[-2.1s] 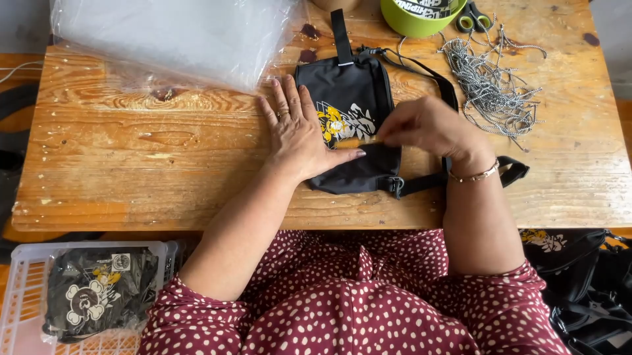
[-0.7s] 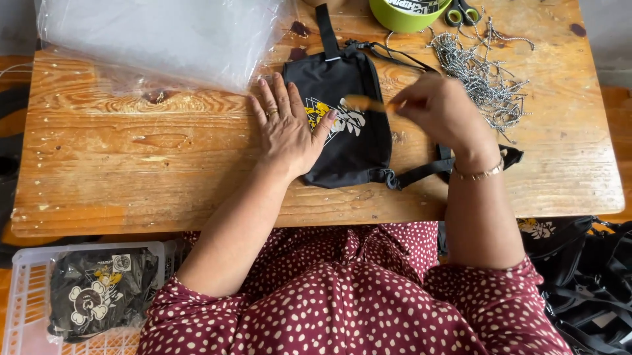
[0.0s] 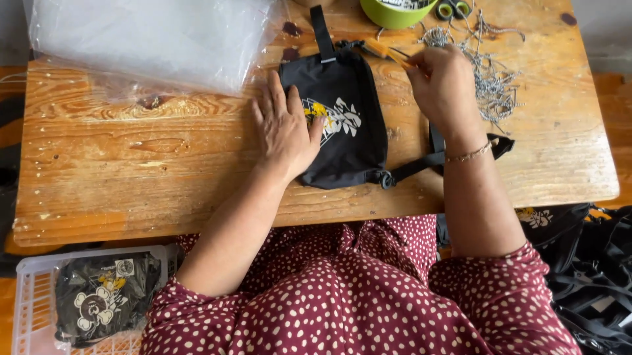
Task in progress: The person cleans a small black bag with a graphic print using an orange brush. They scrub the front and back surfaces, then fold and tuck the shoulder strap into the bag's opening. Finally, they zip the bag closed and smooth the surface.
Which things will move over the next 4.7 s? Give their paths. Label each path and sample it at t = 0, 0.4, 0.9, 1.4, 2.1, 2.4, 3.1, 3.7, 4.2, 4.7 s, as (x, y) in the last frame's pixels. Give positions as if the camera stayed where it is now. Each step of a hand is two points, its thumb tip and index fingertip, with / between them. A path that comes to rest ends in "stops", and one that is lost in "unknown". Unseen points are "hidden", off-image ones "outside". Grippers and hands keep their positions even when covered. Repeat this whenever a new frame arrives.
small black printed bag with strap: (335, 119) (340, 126) (377, 81) (356, 89) (356, 92) (356, 92) (356, 93) (353, 95) (345, 97) (352, 95)
orange toothbrush: (405, 63) (369, 68) (428, 132) (393, 164) (422, 96) (382, 107) (346, 130) (388, 63) (374, 74) (363, 140)
left hand: (324, 115)/(292, 86) (307, 98)/(267, 72) (303, 64)/(305, 59) (299, 88)/(306, 77) (354, 145)/(297, 78) (353, 151)/(295, 78) (351, 155)/(295, 85) (354, 147)/(292, 80) (353, 149)/(295, 85) (355, 153)/(294, 92)
right hand: (411, 71)/(409, 67) (358, 91)/(378, 87) (440, 90)/(446, 92) (393, 176)/(389, 159) (427, 101)/(426, 96) (398, 117)/(379, 106) (343, 131)/(335, 131) (395, 64)/(391, 65) (379, 81)/(372, 79) (366, 145)/(362, 139)

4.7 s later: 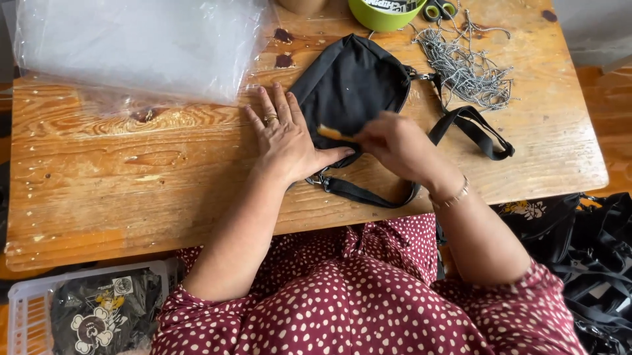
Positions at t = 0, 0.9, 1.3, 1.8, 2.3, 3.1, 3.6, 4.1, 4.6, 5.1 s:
small black printed bag with strap: (347, 98) (346, 98) (346, 99) (344, 100) (343, 100) (348, 99) (347, 100) (343, 88) (335, 129) (337, 129)
orange toothbrush: (359, 142) (359, 123) (345, 122) (362, 72) (358, 78) (370, 92) (377, 125) (452, 56) (395, 87) (401, 93)
left hand: (353, 155)/(288, 97) (353, 154)/(287, 96) (351, 152)/(287, 93) (353, 152)/(288, 90) (353, 152)/(282, 80) (353, 153)/(296, 84) (343, 126)/(301, 93) (238, 77)/(290, 45) (303, 98)/(265, 63) (369, 152)/(322, 98)
right hand: (363, 146)/(358, 141) (364, 131)/(360, 127) (352, 125)/(341, 122) (371, 74)/(363, 77) (363, 79)/(355, 79) (375, 95)/(367, 91) (386, 134)/(376, 118) (414, 81)/(430, 80) (397, 78)/(377, 102) (386, 110)/(394, 109)

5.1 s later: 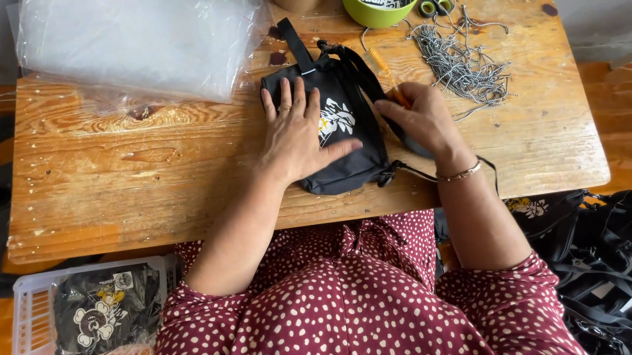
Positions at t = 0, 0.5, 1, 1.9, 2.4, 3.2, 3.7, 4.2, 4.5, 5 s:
orange toothbrush: (395, 89) (365, 113) (363, 97) (350, 61) (359, 50) (363, 89) (362, 123) (350, 121) (353, 163) (378, 162)
left hand: (360, 148)/(315, 95) (356, 152)/(302, 79) (350, 157)/(304, 89) (347, 167)/(314, 91) (343, 170)/(314, 92) (343, 130)/(305, 84) (327, 107)/(306, 85) (319, 100)/(305, 84) (322, 103)/(305, 84) (341, 123)/(302, 83)
right hand: (380, 106)/(389, 106) (370, 120)/(363, 107) (367, 96)/(364, 96) (354, 57)/(352, 55) (365, 56)/(361, 52) (375, 87)/(364, 88) (364, 124)/(355, 123) (343, 120)/(339, 120) (357, 162)/(354, 162) (385, 159)/(383, 159)

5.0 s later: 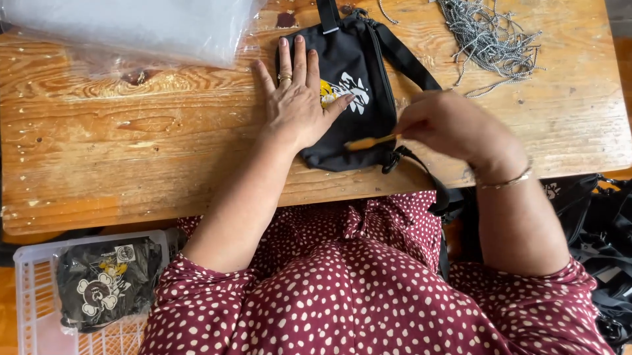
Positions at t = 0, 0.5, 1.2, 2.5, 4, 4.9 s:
small black printed bag with strap: (339, 96) (337, 93) (336, 93) (333, 85) (333, 85) (321, 88)
orange toothbrush: (392, 137) (407, 136) (393, 141) (383, 88) (443, 32) (466, 38)
left hand: (353, 94)/(312, 48) (348, 94)/(312, 46) (348, 92)/(312, 44) (318, 74)/(305, 41) (343, 72)/(326, 54) (342, 107)/(328, 61)
right hand: (400, 134)/(398, 135) (417, 135)/(412, 134) (397, 139)/(389, 140) (382, 90)/(378, 86) (462, 51)/(443, 29) (480, 51)/(465, 53)

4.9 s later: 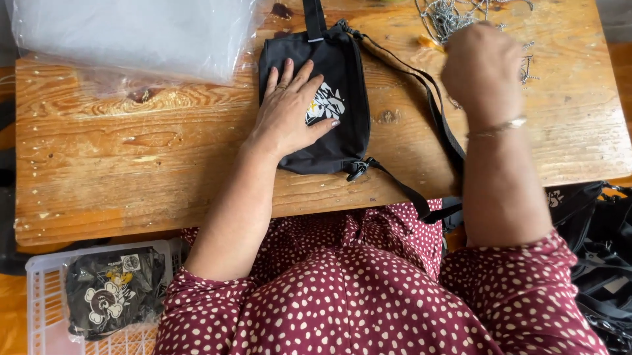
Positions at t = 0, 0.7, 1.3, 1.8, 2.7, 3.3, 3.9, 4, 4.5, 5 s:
orange toothbrush: (452, 53) (412, 43) (416, 49) stops
left hand: (336, 120)/(322, 76) (338, 120)/(321, 75) (342, 101)/(335, 74) (381, 76)/(346, 78) (365, 86)/(350, 93) (355, 85)/(363, 89) (359, 101)/(355, 90) (357, 101)/(359, 92) (355, 100)/(364, 100) (359, 106)/(364, 98)
right hand: (470, 64)/(456, 66) (427, 49)/(415, 38) (405, 104)/(410, 75) (405, 109)/(405, 111) (412, 106)/(409, 87) (378, 116)/(367, 102) (421, 136)/(396, 107) (422, 130)/(408, 90) (469, 38)/(459, 22) (446, 18)/(461, 18)

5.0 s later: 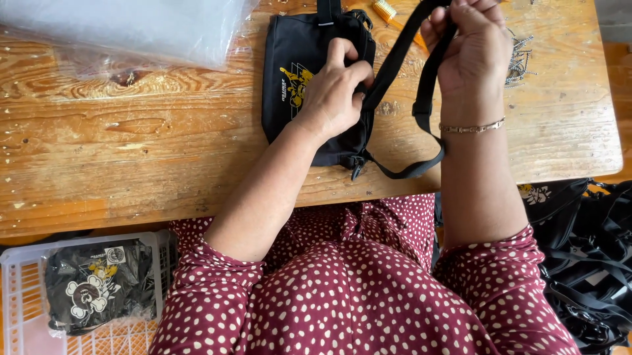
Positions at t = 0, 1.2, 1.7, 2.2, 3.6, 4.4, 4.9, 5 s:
left hand: (357, 96)/(363, 87) (387, 79)/(365, 102) (384, 88)/(361, 96) (369, 83)/(352, 91) (362, 91)/(356, 82) (366, 95)/(362, 81) (374, 86)/(360, 87) (374, 87)/(360, 87)
right hand: (451, 6)/(466, 6) (380, 55)/(388, 33) (379, 55)/(386, 43) (419, 120)/(407, 106) (425, 53)/(439, 27) (387, 53)/(400, 23) (374, 57)/(391, 29) (374, 54)/(391, 30)

